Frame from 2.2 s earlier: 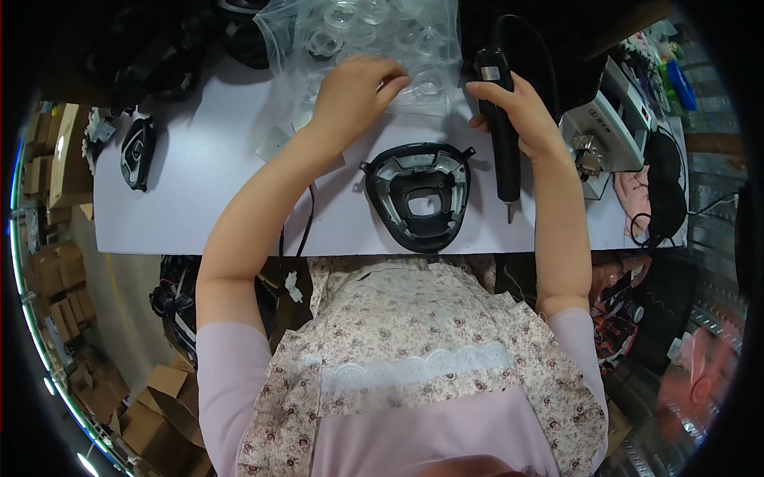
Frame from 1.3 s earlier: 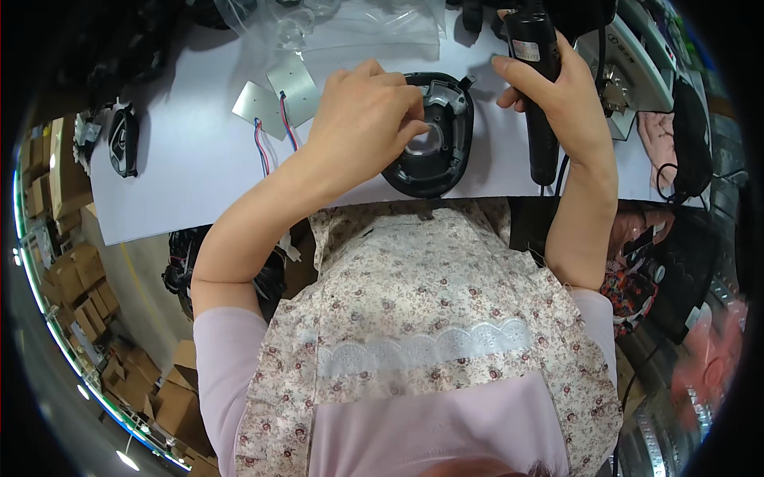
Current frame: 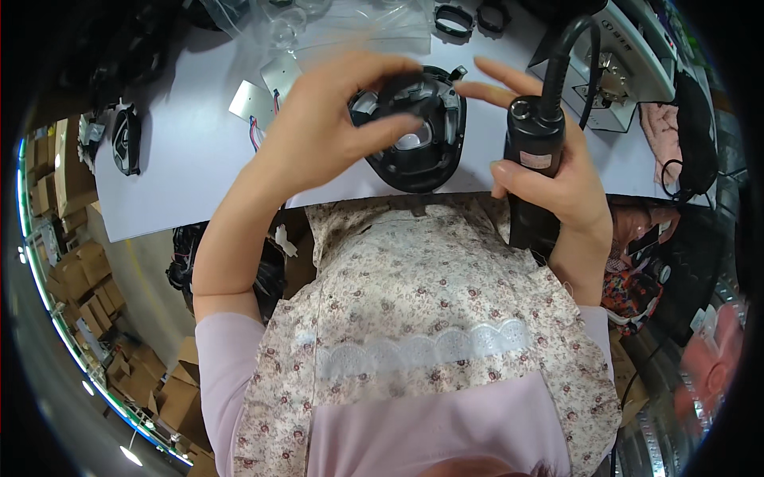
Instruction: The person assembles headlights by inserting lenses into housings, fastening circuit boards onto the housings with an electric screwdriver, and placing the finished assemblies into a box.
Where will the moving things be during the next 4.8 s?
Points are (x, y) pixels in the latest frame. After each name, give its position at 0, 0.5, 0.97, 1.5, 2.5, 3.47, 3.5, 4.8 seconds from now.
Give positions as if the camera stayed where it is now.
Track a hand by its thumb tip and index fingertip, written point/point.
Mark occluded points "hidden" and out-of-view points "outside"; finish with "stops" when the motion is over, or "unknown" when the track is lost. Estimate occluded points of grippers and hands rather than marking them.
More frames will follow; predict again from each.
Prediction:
black electric screwdriver: (534, 169) (511, 173) (509, 173) (511, 171) (539, 151) (505, 159) (506, 158) (710, 151)
black plastic retaining ring: (403, 99) (406, 130) (408, 130) (411, 129) (416, 125) stops
silver circuit board with wires: (282, 79) (282, 79) (282, 79) (282, 79) (282, 79) (394, 100) (397, 98) (367, 95)
left hand: (408, 121)/(418, 63) (402, 147)/(417, 107) (399, 144)/(415, 106) (410, 146)/(409, 104) (283, 125)/(270, 125) (328, 115)/(316, 78) (342, 126)/(331, 74) (370, 140)/(359, 64)
right hand: (499, 168)/(486, 69) (478, 166)/(463, 101) (478, 168)/(462, 108) (478, 166)/(464, 103) (512, 162)/(485, 89) (472, 179)/(427, 111) (473, 179)/(429, 111) unknown

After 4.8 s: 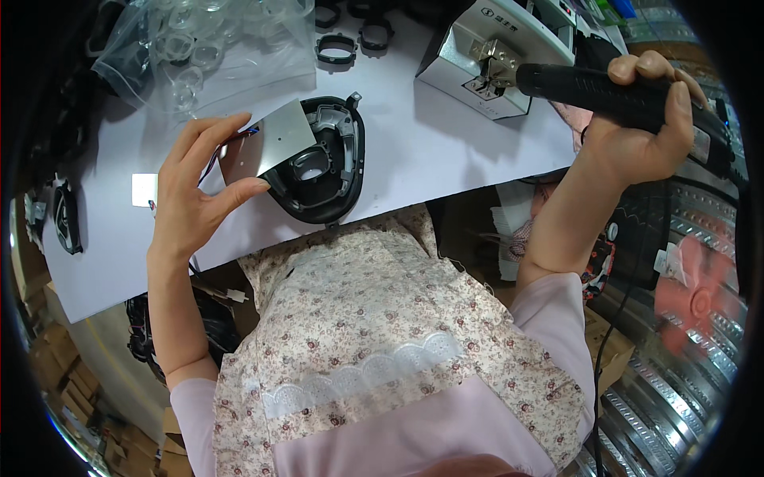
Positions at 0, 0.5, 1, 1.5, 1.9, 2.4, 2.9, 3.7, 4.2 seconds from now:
black electric screwdriver: (621, 101) (570, 52) (524, 83) (456, 76) (394, 75) (517, 61) (596, 69) (570, 77) (386, 86)
silver circuit board with wires: (267, 141) (265, 138) (298, 133) (307, 137) (313, 140) (313, 144) stops
left hand: (269, 188)/(246, 117) (257, 179)/(237, 126) (284, 169)/(271, 120) (299, 167)/(289, 117) (309, 174)/(296, 121) (306, 172)/(292, 126) (299, 179)/(287, 131) (281, 189)/(263, 142) (293, 186)/(270, 131)
right hand: (679, 102)/(680, 78) (603, 6)/outside (653, 29)/(621, 1) outside outside unknown

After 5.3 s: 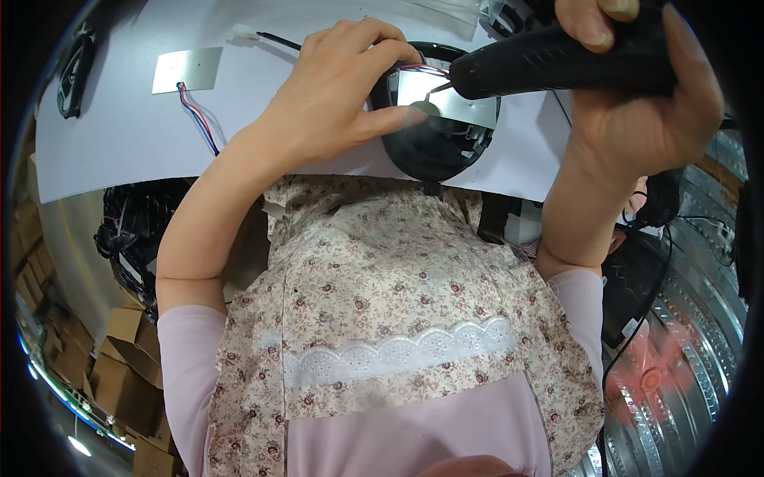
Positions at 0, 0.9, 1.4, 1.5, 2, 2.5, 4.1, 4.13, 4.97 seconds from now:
black electric screwdriver: (555, 62) (660, 121) (659, 163) (658, 156) (608, 99) (590, 96) (621, 166) (622, 168) (523, 80)
black headlight housing: (437, 117) (449, 120) (365, 46) (82, 128) (142, 328) (122, 295) hidden hidden hidden
black headlight housing: hidden hidden hidden hidden hidden hidden hidden (61, 87) (384, 93)
left hand: (409, 113)/(412, 61) (423, 133)/(426, 54) (295, 120)/(284, 105) (106, 199)/(90, 199) (148, 341)/(146, 336) (121, 304)/(123, 305) (46, 129)/(50, 118) (48, 127)/(53, 112) (400, 29)/(403, 30)

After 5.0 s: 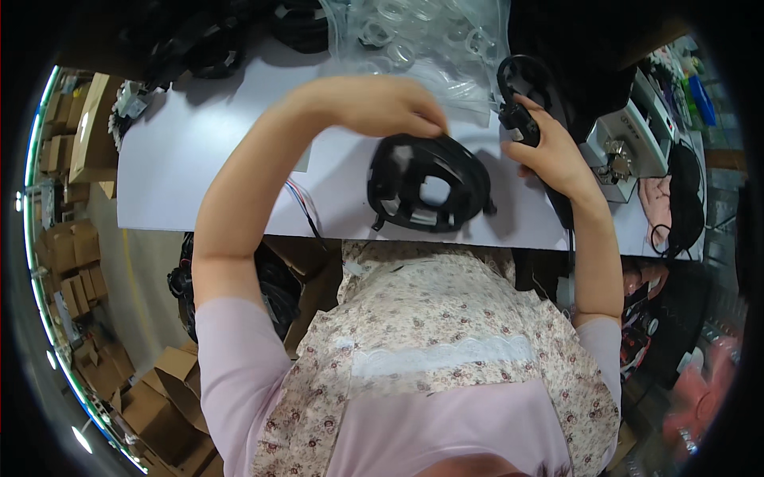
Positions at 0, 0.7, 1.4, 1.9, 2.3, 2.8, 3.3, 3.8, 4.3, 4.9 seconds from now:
black electric screwdriver: (535, 155) (585, 195) (587, 220) (592, 230) (576, 236) (556, 248) (550, 247) (546, 243) (547, 235) (546, 236)
black headlight housing: (429, 185) (497, 204) (497, 204) (497, 204) (497, 204) (493, 200) (488, 199) (488, 193) (490, 184) (488, 183)
clear plastic lens: hidden (372, 76) (471, 226) (478, 198) (482, 200) (489, 198) stops
black plastic retaining ring: hidden (548, 120) (547, 152) (561, 156) (537, 166) (477, 193) (477, 197) (478, 190) (483, 181) (482, 180)
left hand: (438, 134)/(442, 133) (366, 72)/(374, 61) (471, 224)/(463, 214) (471, 185)/(468, 176) (476, 187)/(491, 140) (473, 211)/(487, 171) (470, 213)/(482, 179) (476, 206)/(480, 170) (484, 196)/(486, 161) (483, 196)/(484, 160)
right hand: (510, 147)/(513, 125) (560, 191)/(552, 143) (568, 224)/(554, 173) (576, 231)/(566, 178) (550, 250)/(544, 200) (533, 269)/(520, 211) (528, 255)/(517, 200) (523, 247)/(515, 192) (524, 234)/(518, 181) (523, 233)/(516, 179)

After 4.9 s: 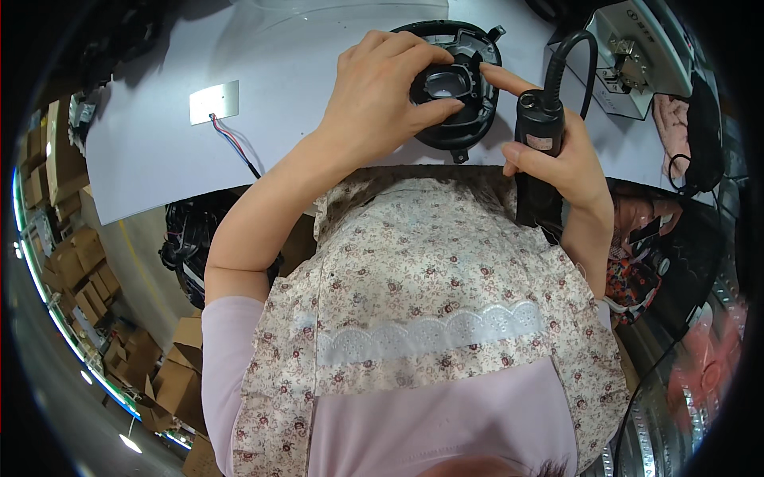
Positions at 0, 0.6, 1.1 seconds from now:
black electric screwdriver: (540, 153) (580, 154) (532, 171)
silver circuit board with wires: (215, 103) (218, 106) (347, 101)
left hand: (449, 105)/(444, 60) (212, 120)/(197, 92) (318, 109)/(313, 72)
right hand: (506, 148)/(491, 80) (560, 148)/(541, 71) (502, 209)/(454, 134)

